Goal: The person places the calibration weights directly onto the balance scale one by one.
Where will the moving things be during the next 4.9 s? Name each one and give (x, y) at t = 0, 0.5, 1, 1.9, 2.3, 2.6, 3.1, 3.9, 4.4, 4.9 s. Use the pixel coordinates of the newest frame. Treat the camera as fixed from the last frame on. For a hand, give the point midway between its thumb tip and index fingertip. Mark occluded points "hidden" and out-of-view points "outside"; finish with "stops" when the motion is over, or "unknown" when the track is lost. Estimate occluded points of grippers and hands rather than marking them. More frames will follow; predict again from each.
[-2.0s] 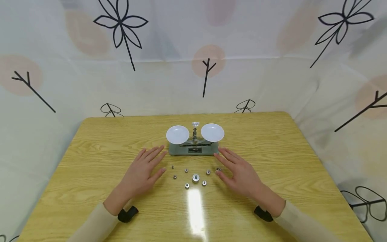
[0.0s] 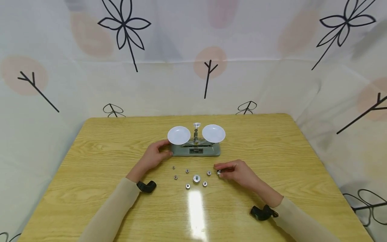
medium silver calibration weight: (219, 173) (220, 173) (219, 173) (222, 166) (224, 162) (226, 157) (230, 145) (227, 133) (221, 130) (216, 128)
right hand: (222, 173) (223, 174) (223, 174) (226, 168) (227, 164) (231, 157) (234, 146) (230, 135) (225, 131) (220, 129)

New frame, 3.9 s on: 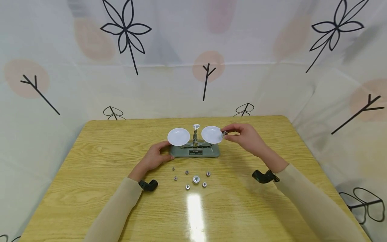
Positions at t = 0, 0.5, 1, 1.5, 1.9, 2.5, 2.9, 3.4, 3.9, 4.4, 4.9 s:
medium silver calibration weight: (225, 134) (220, 131) (214, 129) (209, 130) (208, 132) (209, 134) stops
right hand: (229, 135) (224, 132) (218, 130) (214, 132) (213, 134) (214, 135) (214, 134) (216, 131) (220, 133) (223, 141) (223, 156)

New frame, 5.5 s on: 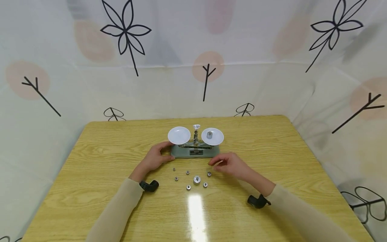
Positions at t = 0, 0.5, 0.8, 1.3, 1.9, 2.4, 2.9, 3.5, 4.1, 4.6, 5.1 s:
small silver calibration weight: (209, 174) (209, 174) (209, 175) (209, 174) (210, 171) (212, 168) (214, 159) (216, 149) (217, 140) (215, 136) (214, 136)
right hand: (217, 167) (213, 174) (213, 176) (213, 177) (214, 173) (216, 168) (218, 161) (221, 150) (221, 141) (221, 138) (220, 137)

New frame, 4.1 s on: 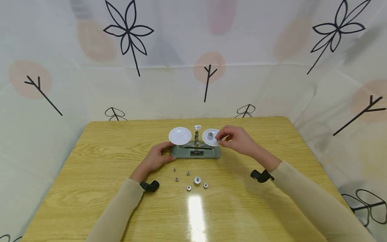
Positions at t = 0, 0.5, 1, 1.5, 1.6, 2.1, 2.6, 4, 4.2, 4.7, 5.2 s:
right hand: (222, 142) (222, 138) (221, 138) (220, 138) (221, 138) (222, 137) (224, 137) (223, 157) (221, 161) (216, 170) (213, 182)

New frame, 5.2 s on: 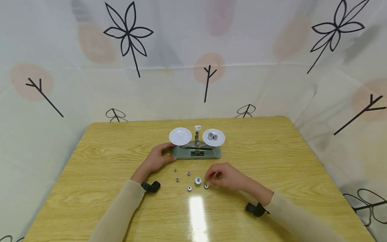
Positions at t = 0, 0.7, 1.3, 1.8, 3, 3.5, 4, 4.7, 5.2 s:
small silver calibration weight: (206, 186) (206, 186) (207, 188) (207, 187) (210, 179) (214, 172) (216, 163) (222, 149) (225, 140)
right hand: (213, 182) (212, 188) (211, 190) (212, 190) (215, 181) (218, 174) (221, 165) (229, 151) (231, 142)

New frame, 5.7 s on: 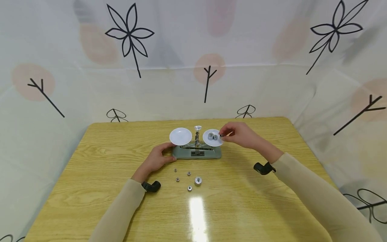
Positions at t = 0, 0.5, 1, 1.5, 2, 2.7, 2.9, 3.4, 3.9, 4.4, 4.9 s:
tiny silver calibration weight: (189, 173) (189, 173) (189, 173) (189, 173) (189, 173) (189, 173) (189, 173) (189, 173) (189, 173) (193, 176) (199, 174)
right hand: (226, 138) (225, 139) (226, 138) (227, 137) (227, 141) (220, 158) (215, 166) (204, 172) (196, 175) (198, 178) (205, 175)

